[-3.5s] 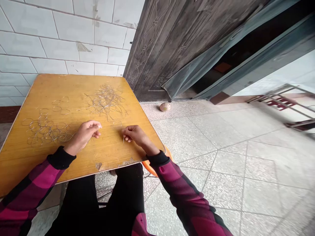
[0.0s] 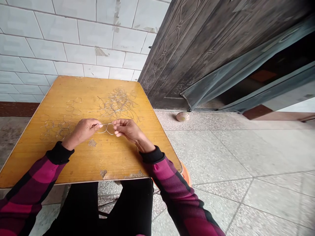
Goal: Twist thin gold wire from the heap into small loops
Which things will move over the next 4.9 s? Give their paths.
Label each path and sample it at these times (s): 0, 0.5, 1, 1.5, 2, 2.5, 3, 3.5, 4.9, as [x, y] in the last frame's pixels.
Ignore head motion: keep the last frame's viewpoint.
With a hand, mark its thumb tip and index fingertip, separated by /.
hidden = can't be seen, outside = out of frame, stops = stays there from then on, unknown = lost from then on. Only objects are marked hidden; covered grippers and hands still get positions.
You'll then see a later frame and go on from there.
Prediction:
thin gold wire: [108, 128] [108, 131] [109, 131] [109, 131] [109, 129] [107, 124] [105, 126] [105, 128] [110, 121]
curled gold wire: hidden hidden [85, 140] [80, 143] hidden hidden hidden hidden [92, 142]
left hand: [102, 125]/[102, 129] [104, 128]/[101, 134] [102, 125]/[103, 131] [104, 128]/[102, 133] [100, 125]/[97, 129] [93, 122]/[91, 124] [93, 122]/[91, 124] [95, 123]/[92, 126] [102, 124]/[101, 118]
right hand: [113, 128]/[113, 124] [112, 128]/[110, 127] [113, 128]/[111, 128] [113, 127]/[111, 127] [117, 124]/[116, 124] [119, 121]/[120, 123] [114, 124]/[115, 125] [114, 124]/[115, 125] [119, 120]/[119, 119]

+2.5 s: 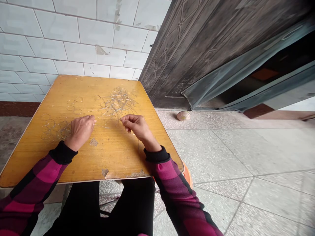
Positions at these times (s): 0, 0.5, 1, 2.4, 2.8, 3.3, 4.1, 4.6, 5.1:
thin gold wire: [109, 123] [106, 125] [106, 127] [111, 120] [112, 119] [115, 121] [114, 119] [114, 125] [118, 115]
left hand: [95, 121]/[92, 123] [94, 121]/[92, 124] [96, 122]/[93, 125] [103, 124]/[102, 118] [102, 121]/[102, 123] [101, 122]/[101, 127] [105, 127]/[104, 113] [114, 139]/[116, 133] [107, 124]/[105, 133]
right hand: [121, 121]/[121, 123] [116, 123]/[117, 124] [116, 123]/[117, 124] [120, 119]/[120, 118] [123, 117]/[122, 116] [126, 115]/[126, 117] [124, 115]/[125, 116] [118, 117]/[119, 118] [135, 111]/[135, 112]

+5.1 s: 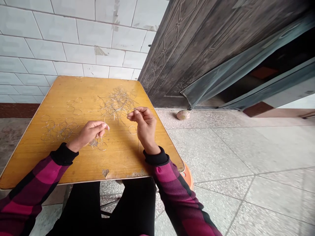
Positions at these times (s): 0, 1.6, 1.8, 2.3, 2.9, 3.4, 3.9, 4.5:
thin gold wire: [117, 115] [109, 128] [110, 128] [108, 143] [110, 128] [110, 134] [110, 135] [113, 125]
left hand: [107, 124]/[104, 133] [80, 117]/[80, 120] [78, 120]/[75, 121] [110, 135]/[108, 139] [106, 124]/[104, 127] [108, 130]/[107, 133] [108, 132]/[105, 137] [106, 131]/[111, 128]
right hand: [135, 111]/[134, 111] [121, 120]/[121, 122] [120, 120]/[120, 122] [110, 131]/[109, 132] [113, 126]/[113, 129] [113, 130]/[110, 132] [112, 129]/[110, 131] [115, 124]/[116, 123]

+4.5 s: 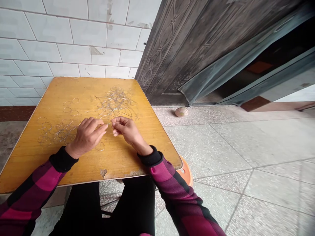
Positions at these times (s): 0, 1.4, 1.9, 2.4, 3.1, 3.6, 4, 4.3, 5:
thin gold wire: [109, 125] [106, 137] [106, 124] [103, 121] [104, 128] [102, 127] [100, 127] [97, 129] [101, 128]
left hand: [103, 131]/[107, 128] [105, 135]/[103, 141] [95, 118]/[95, 124] [93, 116]/[95, 121] [103, 127]/[100, 134] [101, 124]/[99, 132] [98, 120]/[98, 127] [93, 116]/[94, 123] [98, 120]/[99, 128]
right hand: [111, 123]/[112, 122] [108, 135]/[106, 137] [117, 125]/[118, 121] [113, 125]/[110, 122] [108, 129]/[103, 129] [106, 129]/[105, 132] [102, 131]/[101, 131] [101, 133]/[99, 134] [101, 133]/[103, 138]

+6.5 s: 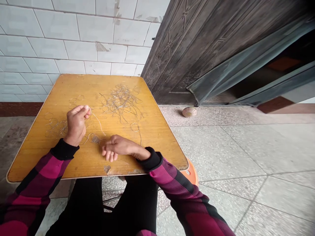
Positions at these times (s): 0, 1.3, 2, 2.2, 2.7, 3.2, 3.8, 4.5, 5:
thin gold wire: [98, 122] [108, 124] [109, 125] [109, 125] [110, 127] [111, 126] [111, 125] [115, 130] [114, 129]
left hand: [89, 105]/[88, 113] [105, 124]/[106, 126] [107, 124]/[107, 128] [107, 124]/[107, 128] [108, 126]/[107, 130] [109, 126]/[107, 130] [110, 125]/[111, 128] [109, 120]/[108, 125] [109, 120]/[110, 124]
right hand: [101, 150]/[104, 156] [110, 127]/[110, 127] [112, 127]/[110, 129] [112, 127]/[111, 130] [113, 128]/[114, 134] [113, 127]/[114, 133] [113, 126]/[115, 130] [113, 123]/[115, 126] [115, 123]/[115, 125]

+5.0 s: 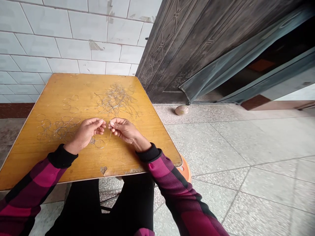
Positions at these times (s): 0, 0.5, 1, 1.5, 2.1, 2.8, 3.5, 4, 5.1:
thin gold wire: [109, 130] [107, 134] [103, 136] [102, 135] [101, 137] [100, 129] [101, 129] [102, 130] [120, 137]
left hand: [104, 121]/[106, 125] [107, 127]/[106, 129] [103, 123]/[101, 127] [102, 122]/[100, 125] [100, 120]/[98, 123] [98, 117]/[97, 120] [99, 119]/[99, 121] [99, 118]/[99, 121] [106, 122]/[105, 120]
right hand: [110, 124]/[110, 125] [106, 129]/[105, 131] [102, 132]/[103, 132] [100, 132]/[102, 134] [102, 140]/[102, 139] [102, 136]/[102, 137] [102, 138]/[99, 136] [105, 141]/[102, 144] [120, 134]/[123, 140]

